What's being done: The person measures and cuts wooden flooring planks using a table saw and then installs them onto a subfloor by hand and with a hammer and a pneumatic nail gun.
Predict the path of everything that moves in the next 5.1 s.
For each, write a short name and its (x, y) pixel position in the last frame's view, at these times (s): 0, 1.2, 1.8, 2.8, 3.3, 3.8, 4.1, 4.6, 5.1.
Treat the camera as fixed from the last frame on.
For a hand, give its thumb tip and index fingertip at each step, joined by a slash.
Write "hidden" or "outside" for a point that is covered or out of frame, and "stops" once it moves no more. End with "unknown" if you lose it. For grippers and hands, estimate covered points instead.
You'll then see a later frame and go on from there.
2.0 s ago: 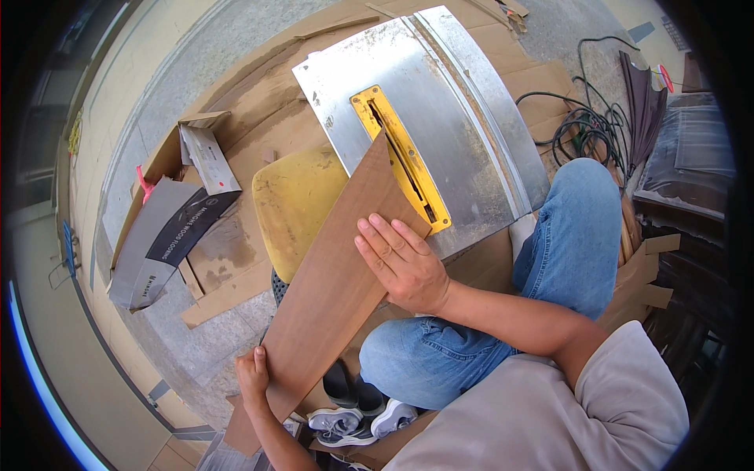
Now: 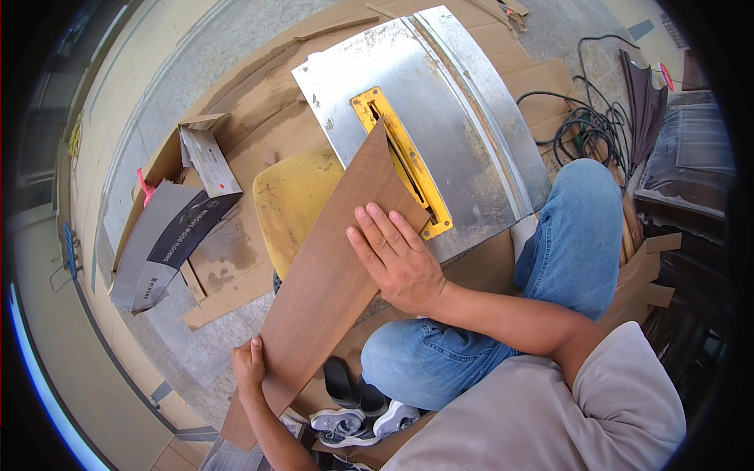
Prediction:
wooden flooring plank with curved cut end: (319, 283) (286, 267) (258, 275) hidden (641, 435) (641, 434) (648, 412) (689, 374) (712, 342)
left hand: (257, 335)/(257, 352) (217, 359)/(224, 371) (185, 364)/(203, 373) unknown

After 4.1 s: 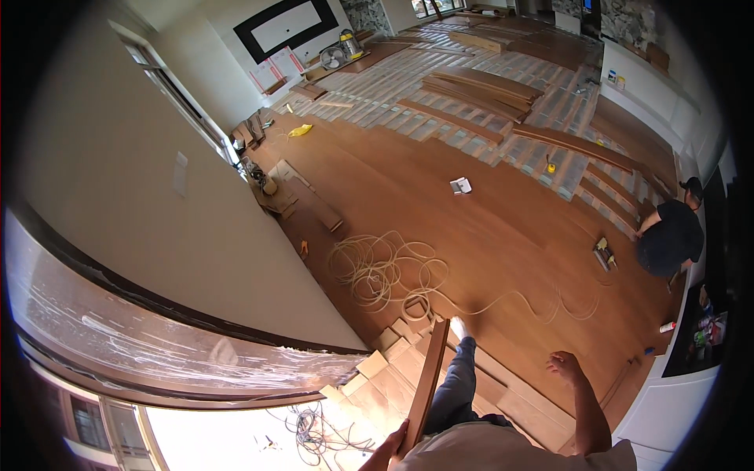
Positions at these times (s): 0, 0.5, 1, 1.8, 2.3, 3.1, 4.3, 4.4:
wooden flooring plank with curved cut end: (422, 406) (412, 293) (387, 210) (323, 153) (297, 134) (258, 118) (230, 81) (233, 80)
left hand: (407, 418)/(413, 432) (403, 302)/(413, 320) (386, 213)/(397, 228) (322, 156)/(333, 159) (295, 135)/(303, 135) (255, 117)/(261, 120) (226, 80)/(229, 80) (228, 78)/(231, 78)
right hand: (556, 357)/(554, 356) (549, 281)/(549, 285) (488, 182)/(491, 186) (299, 36)/(298, 36) (275, 49)/(274, 49) (318, 112)/(319, 114) (270, 89)/(271, 88) (268, 86)/(270, 85)

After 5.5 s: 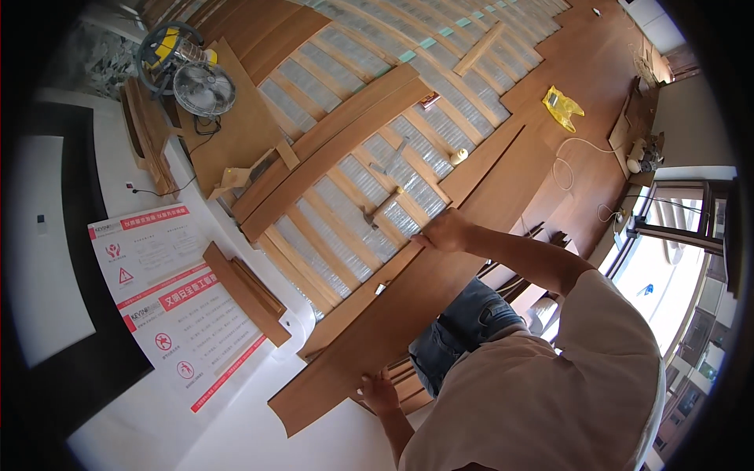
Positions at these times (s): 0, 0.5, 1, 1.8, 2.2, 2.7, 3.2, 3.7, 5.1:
wooden flooring plank with curved cut end: (406, 300) (388, 285) (391, 255) (390, 248) (389, 248) (382, 254) (372, 264) (370, 264) (379, 255)
left hand: (362, 375)/(357, 366) (362, 340)/(364, 336) (362, 295)/(365, 290) (345, 308)/(347, 306) (345, 305)/(347, 302) (351, 304)/(353, 303) (359, 293)/(363, 295) (347, 287)/(342, 288) (332, 289)/(330, 297)
right hand: (415, 238)/(439, 238) (401, 238)/(417, 242) (394, 225)/(408, 227) (372, 239)/(385, 241) (372, 238)/(383, 241) (377, 241)/(382, 239) (389, 233)/(386, 230) (388, 230)/(385, 228) (375, 232)/(389, 232)

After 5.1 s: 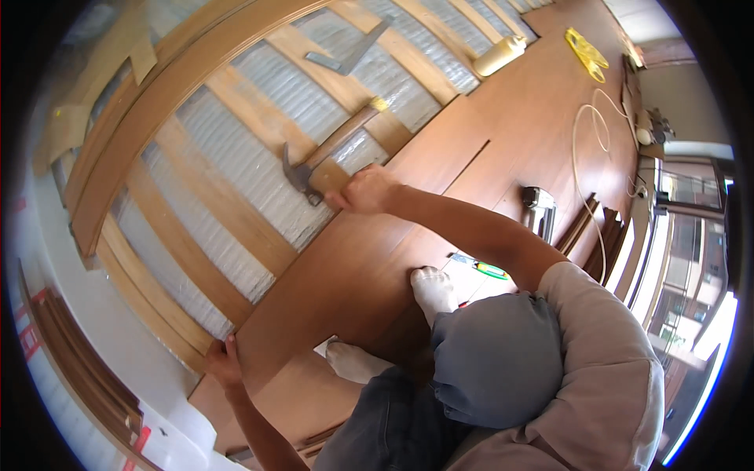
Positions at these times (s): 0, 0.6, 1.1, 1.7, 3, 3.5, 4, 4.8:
wooden flooring plank with curved cut end: (336, 257) (318, 278) (319, 279) (340, 261) (374, 226) (367, 225) (382, 216) (379, 222)
left hand: (230, 333)/(228, 347) (253, 296)/(246, 312) (241, 317)/(236, 322) (246, 309)/(237, 314) (226, 311)/(228, 324) (214, 302)/(216, 309) (282, 263)/(275, 271) (263, 272)/(261, 282)
right hand: (331, 199)/(364, 201) (370, 160)/(389, 161) (357, 190)/(370, 189) (379, 195)/(372, 189) (419, 148)/(425, 144) (409, 145)/(416, 142) (424, 133)/(430, 135) (428, 129)/(431, 129)

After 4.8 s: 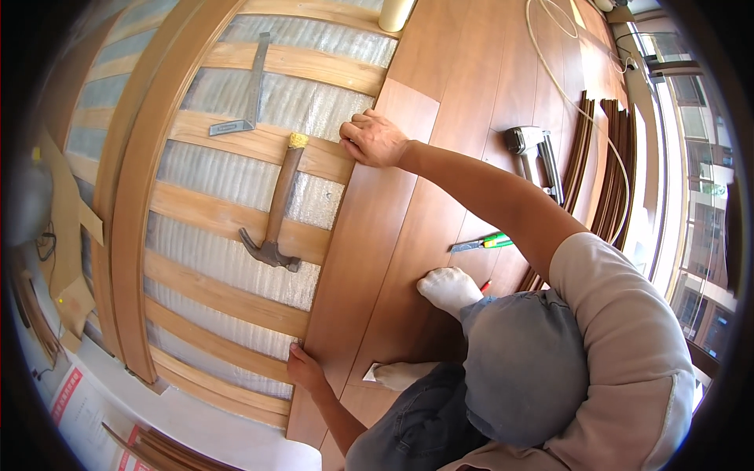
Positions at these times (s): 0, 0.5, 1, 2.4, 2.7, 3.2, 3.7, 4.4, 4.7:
wooden flooring plank with curved cut end: (357, 257) (357, 254) (355, 252) (341, 318) (338, 320) (336, 317) (333, 319) (344, 292) (359, 269)
left hand: (292, 345)/(298, 349) (308, 348)/(301, 355) (313, 344)/(307, 352) (312, 321)/(293, 328) (314, 317)/(296, 324) (314, 314)/(297, 319) (310, 317)/(298, 320) (310, 331)/(295, 333) (314, 333)/(299, 331)
right hand: (346, 143)/(350, 140) (344, 146)/(347, 141) (348, 138)/(349, 132) (293, 222)/(284, 226) (294, 219)/(285, 225) (296, 218)/(289, 222) (297, 212)/(289, 215) (278, 221)/(258, 216) (345, 216)/(320, 189)

